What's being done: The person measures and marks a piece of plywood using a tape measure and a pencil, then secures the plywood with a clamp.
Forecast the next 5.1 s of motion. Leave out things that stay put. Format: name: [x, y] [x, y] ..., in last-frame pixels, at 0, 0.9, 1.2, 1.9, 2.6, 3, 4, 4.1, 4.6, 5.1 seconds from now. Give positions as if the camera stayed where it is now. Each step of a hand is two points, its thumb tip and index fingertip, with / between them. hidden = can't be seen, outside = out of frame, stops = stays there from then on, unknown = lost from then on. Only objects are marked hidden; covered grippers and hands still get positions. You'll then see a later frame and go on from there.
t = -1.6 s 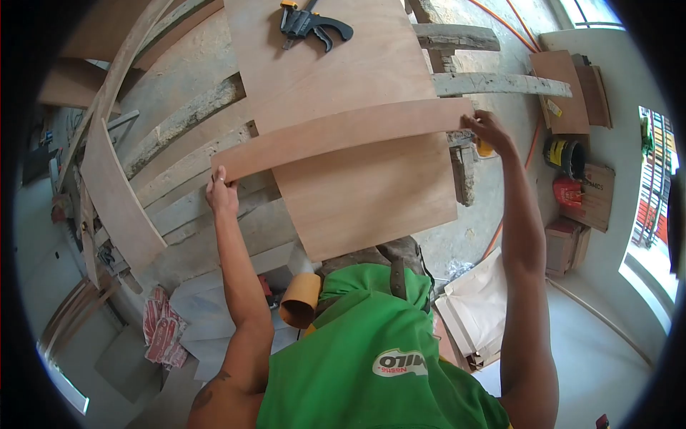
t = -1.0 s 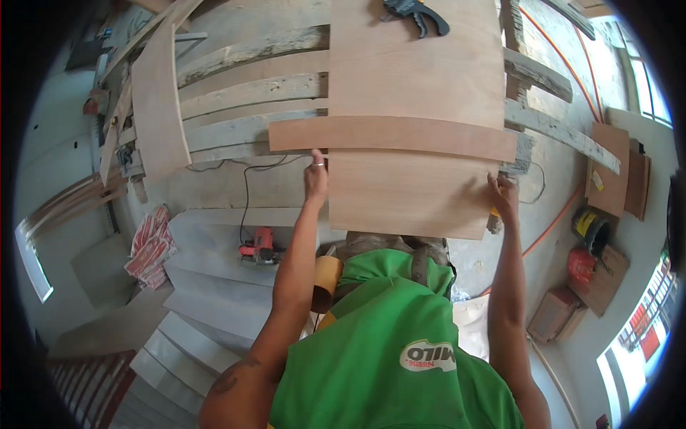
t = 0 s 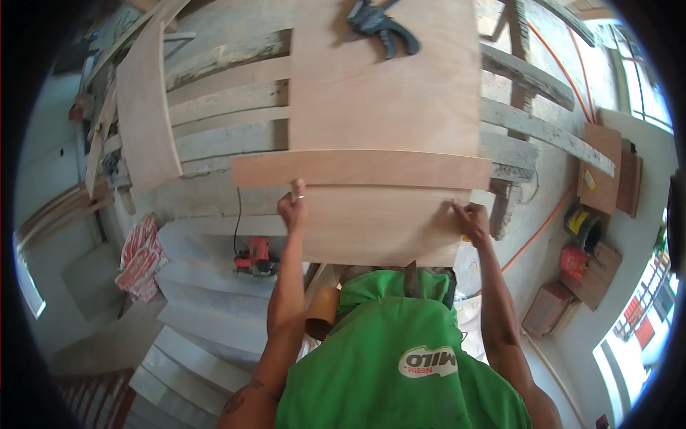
narrow plywood strip: [362, 168] [362, 134] [362, 132] [362, 129] [374, 135] [379, 110] [376, 148] stops
large plywood sheet: [384, 113] [375, 84] stops
yellow tape measure: [466, 236] [464, 209] [468, 206] [480, 222] [418, 213] [421, 219] [427, 220] stops
left hand: [300, 180]/[300, 203] [289, 145]/[290, 170] [290, 148]/[284, 174] [295, 150]/[288, 165] [383, 156]/[377, 117] [389, 132]/[387, 86] [394, 170]/[403, 130] [395, 169]/[405, 131] unknown
right hand: [453, 203]/[459, 216] [452, 171]/[458, 188] [455, 177]/[459, 186] [476, 216]/[483, 202] [414, 219]/[424, 193] [416, 229]/[426, 199] [447, 222]/[468, 201] [451, 218]/[472, 200] [463, 205]/[479, 195] [489, 171]/[496, 168]

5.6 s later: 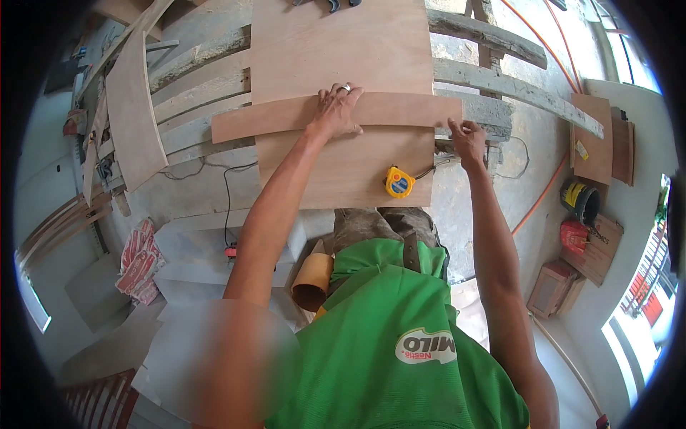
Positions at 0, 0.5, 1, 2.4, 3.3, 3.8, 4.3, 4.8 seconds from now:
narrow plywood strip: [338, 109] [337, 113] [335, 113] [326, 110] [321, 112] [319, 114] [326, 115] [333, 116]
left hand: [359, 129]/[361, 88] [359, 131]/[360, 91] [359, 130]/[361, 90] [245, 145]/[258, 142] [242, 128]/[246, 130] [241, 131]/[244, 131] [312, 111]/[297, 120] [372, 110]/[348, 101]
right hand: [449, 119]/[458, 123] [439, 119]/[450, 123] [439, 119]/[450, 123] [439, 118]/[436, 135] [439, 117]/[437, 132] [439, 117]/[435, 135] [441, 119]/[435, 137] [446, 131]/[434, 145]

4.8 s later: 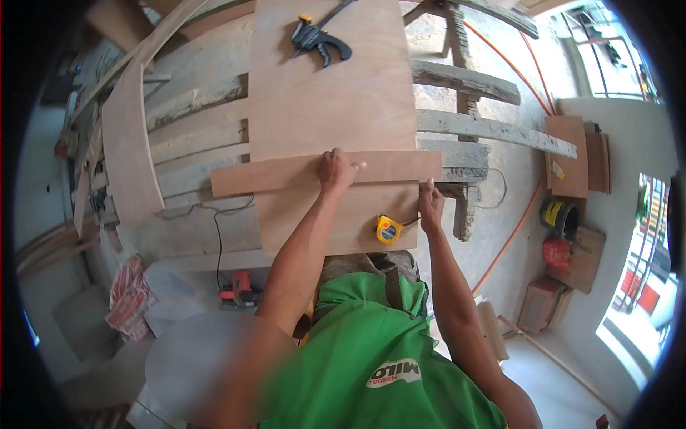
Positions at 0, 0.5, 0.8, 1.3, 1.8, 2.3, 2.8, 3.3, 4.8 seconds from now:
narrow plywood strip: [327, 169] [336, 169] [343, 166] [351, 165] [353, 165] [349, 167] [341, 168] [323, 168] [323, 167]
black and orange bar clamp: [312, 38] [312, 38] [312, 38] [312, 38] [312, 38] [312, 38] [312, 38] [312, 38] [487, 136]
right hand: [429, 179]/[418, 192] [499, 176]/[492, 181] [531, 214]/[513, 205] [537, 143]/[517, 124] [537, 135]/[515, 117] [486, 168]/[476, 175] [482, 83]/[480, 97] [343, 48]/[353, 36] [517, 139]/[504, 130]

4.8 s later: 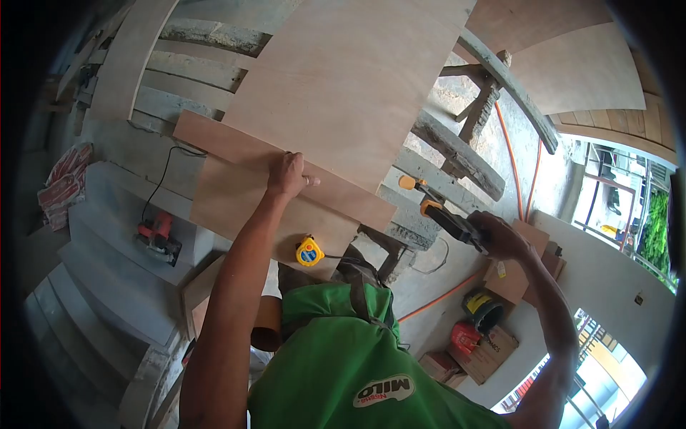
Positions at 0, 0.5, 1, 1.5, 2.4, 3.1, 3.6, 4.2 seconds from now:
black and orange bar clamp: [448, 220] [432, 201] [470, 234] [449, 236] [435, 213] [454, 238] [447, 230] [444, 218]
right hand: [474, 237]/[468, 222] [460, 223]/[455, 208] [465, 264]/[467, 267] [440, 262]/[442, 258] [454, 229]/[449, 217] [449, 261]/[453, 260] [437, 251]/[440, 251] [446, 245]/[451, 237]

